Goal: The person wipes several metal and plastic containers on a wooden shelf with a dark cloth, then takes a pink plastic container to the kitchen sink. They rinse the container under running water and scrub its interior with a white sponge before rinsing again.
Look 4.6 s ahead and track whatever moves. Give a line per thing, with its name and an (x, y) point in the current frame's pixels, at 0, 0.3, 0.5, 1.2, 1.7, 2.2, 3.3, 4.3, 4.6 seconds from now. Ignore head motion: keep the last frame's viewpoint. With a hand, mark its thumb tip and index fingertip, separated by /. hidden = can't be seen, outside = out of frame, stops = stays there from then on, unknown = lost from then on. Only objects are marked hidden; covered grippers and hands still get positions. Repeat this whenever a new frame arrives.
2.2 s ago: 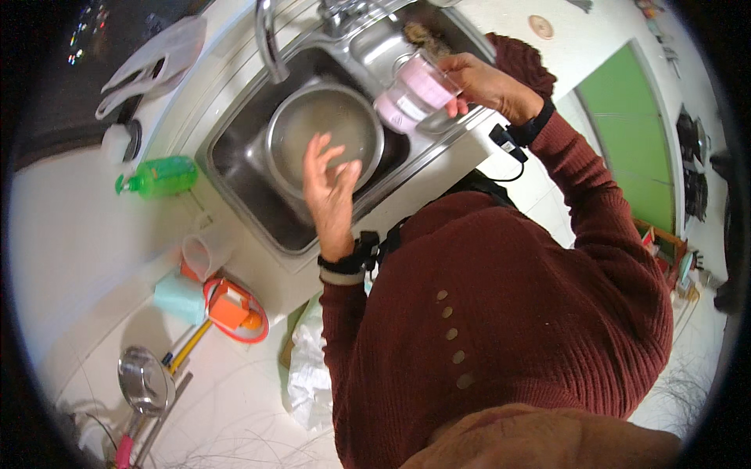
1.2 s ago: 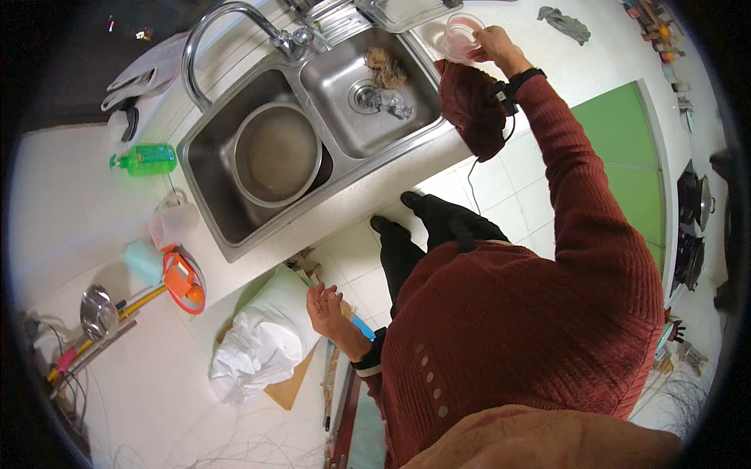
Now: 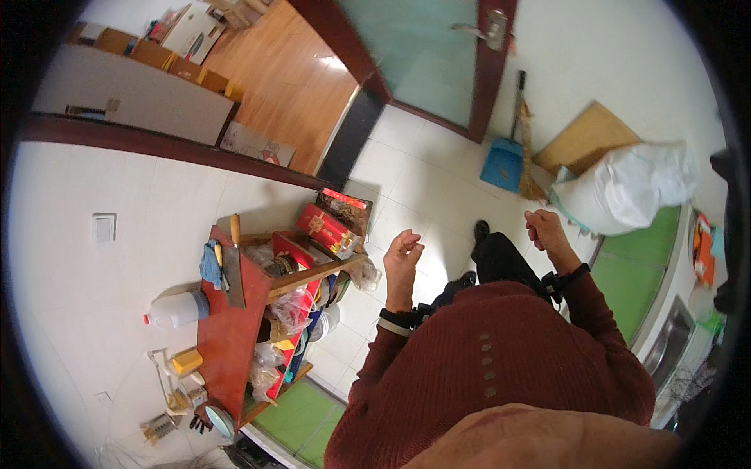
left hand: (420, 247)/(412, 230) (388, 193)/(381, 183) (365, 154)/(356, 146) (294, 73)/(291, 73) (258, 81)/(256, 85) (244, 58)/(243, 60) outside outside outside
right hand: (529, 212)/(531, 228) (483, 135)/(489, 149) (439, 92)/(446, 105) (324, 36)/(328, 41) (257, 53)/(260, 57) (254, 23)/(254, 26) outside outside outside

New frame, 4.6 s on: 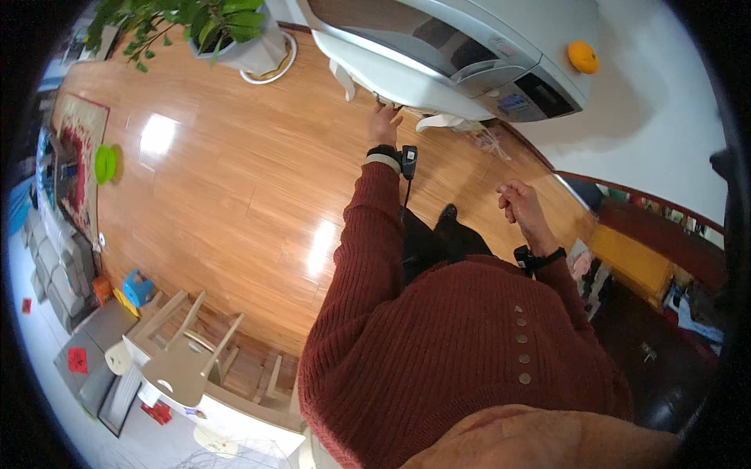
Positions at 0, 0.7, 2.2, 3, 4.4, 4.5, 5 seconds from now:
white sponge: hidden hidden (422, 128) (457, 155) (622, 260) (630, 269) (633, 278)
white table drawer: (388, 98) (391, 113) (388, 122) (395, 107) hidden hidden hidden
left hand: (386, 104)/(381, 101) (383, 134)/(380, 134) (381, 148)/(382, 143) (388, 117)/(391, 112) (621, 263)/(620, 260) (628, 266)/(626, 262) (648, 239)/(645, 235)
right hand: (505, 187)/(501, 195) (479, 186)/(479, 197) (435, 120)/(429, 114) (476, 152)/(468, 144) (622, 263)/(622, 255) (631, 271)/(631, 264) (634, 277)/(634, 273)

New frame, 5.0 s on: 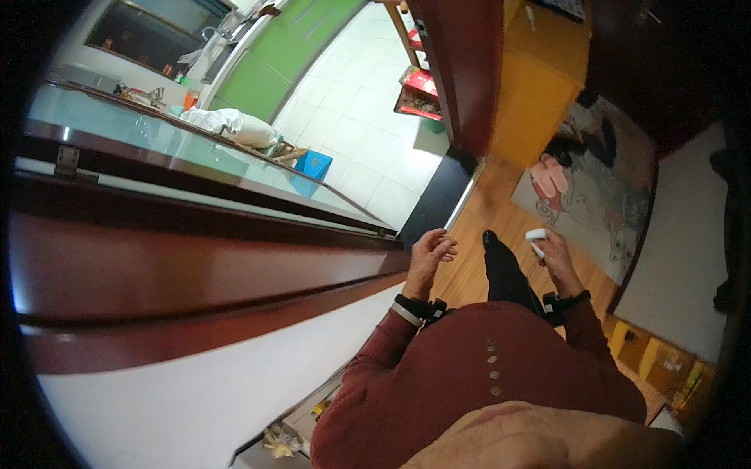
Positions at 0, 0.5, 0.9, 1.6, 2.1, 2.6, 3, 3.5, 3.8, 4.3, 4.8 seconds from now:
clear and pink plastic container: hidden hidden hidden (255, 4) (255, 4) (255, 4) (259, 7) (242, 13) (231, 21) (224, 27) (217, 34)
white sponge: (536, 240) (412, 124) (347, 77) (289, 40) (270, 22) (263, 7) (262, 8) (248, 13) (235, 21) (231, 19) (227, 24)
left hand: (447, 240)/(446, 231) (395, 156)/(393, 158) (329, 113)/(330, 117) (274, 90)/(275, 94) (255, 62)/(257, 65) (245, 56)/(246, 60) (239, 48)/(240, 51) (234, 25)/(241, 27) (226, 29)/(233, 28) (217, 31)/(223, 31) (210, 37)/(215, 37)
right hand: (533, 237)/(527, 236) (417, 124)/(415, 129) (350, 75)/(341, 80) (286, 41)/(289, 44) (268, 23)/(270, 24) (261, 9)/(261, 6) (263, 9)/(261, 6) (249, 14)/(247, 13) (235, 21)/(234, 21) (233, 19)/(229, 17) (229, 23)/(226, 22)

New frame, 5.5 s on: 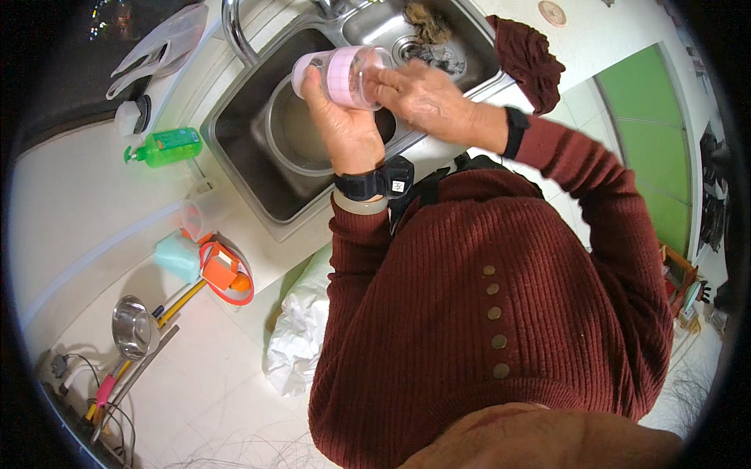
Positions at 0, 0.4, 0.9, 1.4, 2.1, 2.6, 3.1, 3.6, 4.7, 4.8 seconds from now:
white sponge: hidden hidden (373, 80) (374, 65) (368, 90) (364, 111) (370, 112) (369, 109) stops
right hand: (394, 103)/(377, 95) (393, 81)/(377, 75) (384, 105)/(364, 95) (391, 84)/(366, 77) (367, 105)/(354, 91) (377, 122)/(346, 110) (381, 118)/(353, 111) (384, 120)/(348, 107) (387, 123)/(354, 105) (393, 115)/(360, 102)

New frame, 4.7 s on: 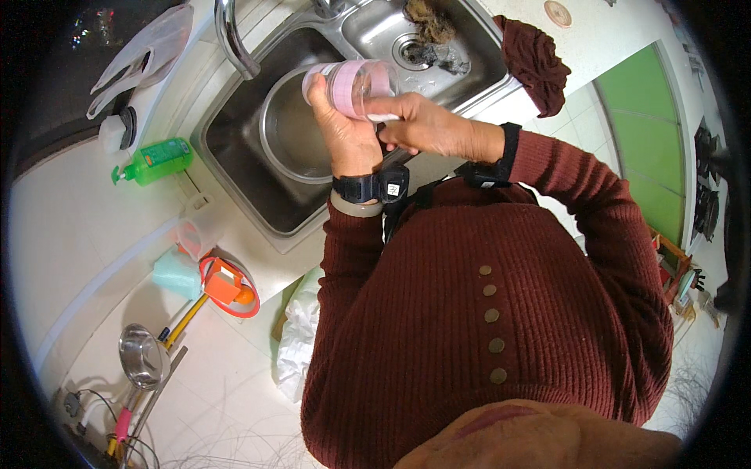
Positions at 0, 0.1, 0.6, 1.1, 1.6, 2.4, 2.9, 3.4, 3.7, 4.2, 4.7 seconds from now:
clear and pink plastic container: (351, 89) (352, 92) (352, 91) (358, 96) (353, 92) (359, 87) (357, 89) (343, 86) (345, 86) (360, 88) (369, 87)
white sponge: (381, 117) (381, 119) (375, 117) (387, 123) (385, 120) (393, 68) (386, 66) (413, 80) (409, 70) (400, 74) (394, 79)
left hand: (315, 77)/(336, 68) (318, 79)/(339, 71) (313, 87)/(334, 74) (322, 84)/(340, 78) (322, 79)/(334, 74) (328, 74)/(342, 71) (327, 74)/(339, 70) (303, 79)/(321, 72) (302, 77)/(322, 68) (325, 76)/(342, 71) (323, 80)/(357, 71)
right hand: (395, 138)/(362, 119) (401, 128)/(367, 115) (384, 119)/(366, 112) (399, 138)/(372, 118) (403, 113)/(375, 105) (404, 86)/(383, 85) (402, 88)/(387, 82) (422, 78)/(401, 72) (410, 81)/(392, 64) (400, 104)/(373, 95) (399, 104)/(383, 96)

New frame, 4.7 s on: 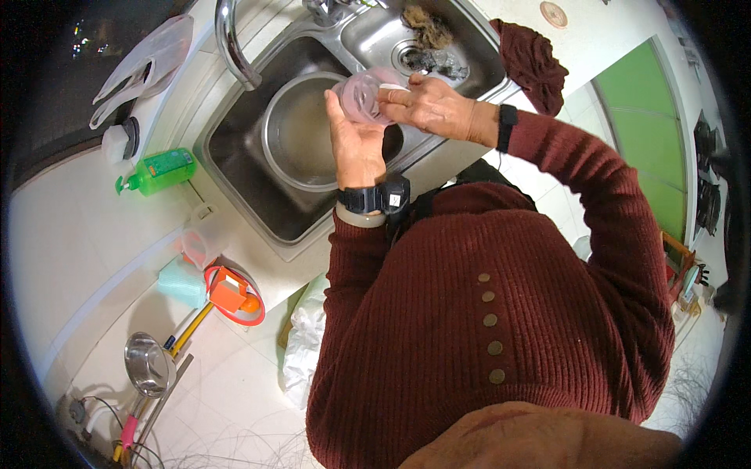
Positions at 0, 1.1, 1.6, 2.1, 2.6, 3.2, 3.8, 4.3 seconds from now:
clear and pink plastic container: (370, 97) (379, 101) (387, 120) (382, 118) (378, 119) (407, 132) (389, 115) (381, 117)
white sponge: (393, 89) hidden hidden (412, 129) (430, 60) (401, 107) hidden hidden
left hand: (324, 92)/(357, 82) (338, 98)/(370, 92) (337, 112)/(364, 102) (334, 110)/(357, 104) (333, 114)/(353, 111) (361, 106)/(385, 111) (345, 104)/(357, 101) (344, 115)/(340, 100)
right hand: (399, 114)/(383, 107) (409, 113)/(389, 103) (426, 114)/(395, 120) (419, 143)/(387, 130) (430, 58)/(411, 48) (411, 110)/(402, 92) (395, 102)/(396, 87) (392, 109)/(398, 119)

